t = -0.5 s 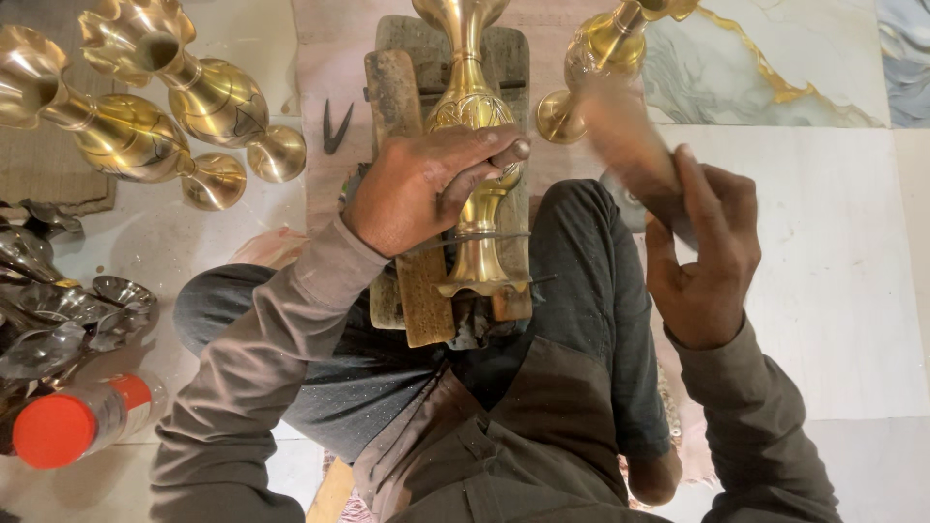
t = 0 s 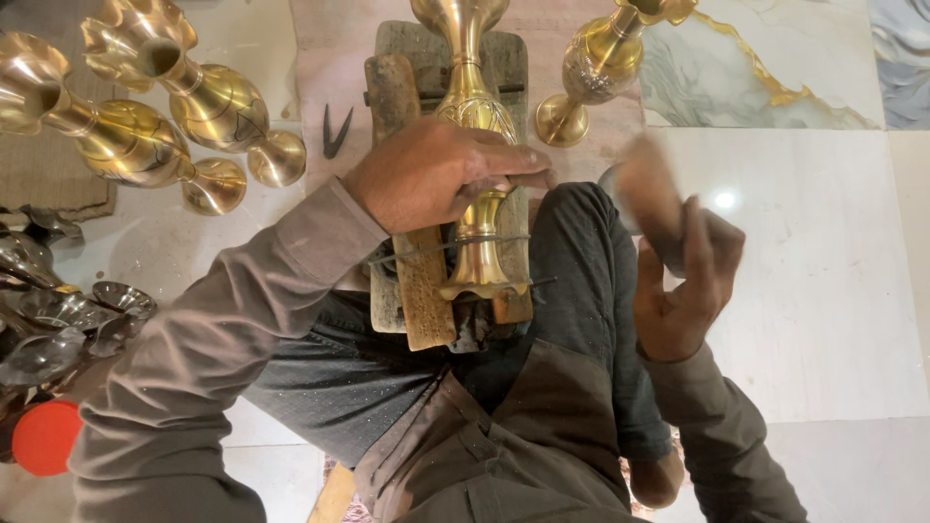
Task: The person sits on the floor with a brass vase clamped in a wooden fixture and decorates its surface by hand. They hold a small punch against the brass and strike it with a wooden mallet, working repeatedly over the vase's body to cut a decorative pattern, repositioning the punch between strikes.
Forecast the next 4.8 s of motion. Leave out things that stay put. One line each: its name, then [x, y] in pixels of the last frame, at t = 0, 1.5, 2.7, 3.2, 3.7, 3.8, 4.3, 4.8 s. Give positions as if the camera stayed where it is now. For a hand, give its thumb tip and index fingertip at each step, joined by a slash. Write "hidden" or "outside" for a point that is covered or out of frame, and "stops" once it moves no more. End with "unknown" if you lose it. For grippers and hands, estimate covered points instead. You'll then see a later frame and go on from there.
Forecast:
wooden mallet stick: [663, 211] [618, 168] [599, 137] [592, 165] [601, 179] [599, 176] [674, 152] [804, 318]
small metal punch: [526, 179] [500, 153] hidden [439, 134] [521, 120] [524, 115] [536, 136] [660, 236]
left hand: [495, 185]/[545, 162] [482, 174]/[498, 134] [466, 176]/[467, 150] [454, 139]/[450, 99] [497, 146]/[523, 89] [501, 145]/[527, 86] [508, 154]/[553, 105] [624, 241]/[686, 220]
right hand: [646, 245]/[699, 207] [644, 225]/[650, 168] [662, 152]/[622, 105] [641, 219]/[630, 160] [623, 236]/[623, 173] [634, 231]/[629, 168] [652, 216]/[681, 150] [727, 345]/[780, 310]

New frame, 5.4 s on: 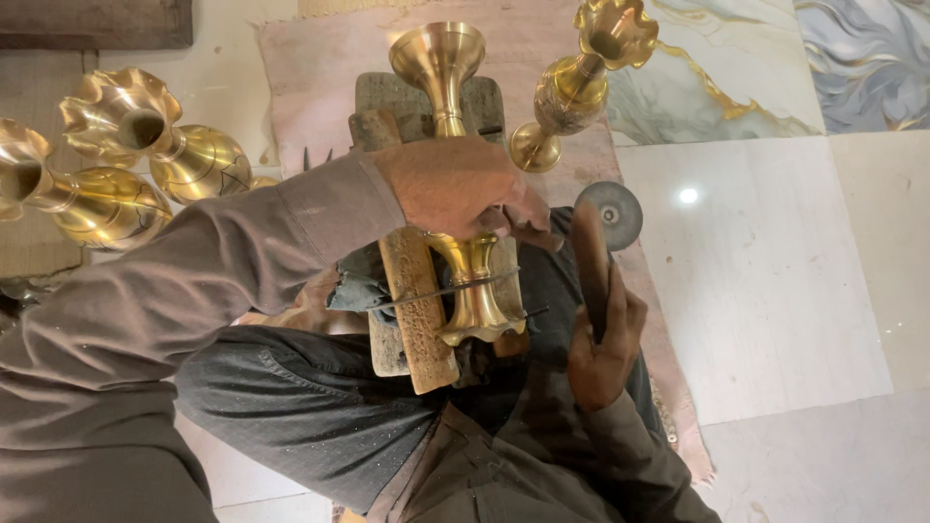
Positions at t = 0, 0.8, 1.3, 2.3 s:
wooden mallet stick: [591, 269] [622, 273] [696, 198] [445, 1]
small metal punch: [535, 237] [507, 238] [562, 159] hidden
left hand: [504, 235]/[550, 223] [472, 239]/[518, 230] [518, 174]/[567, 142] [360, 108]/[341, 62]
right hand: [589, 312]/[617, 270] [583, 308]/[608, 279] [673, 239]/[704, 176] [497, 9]/outside

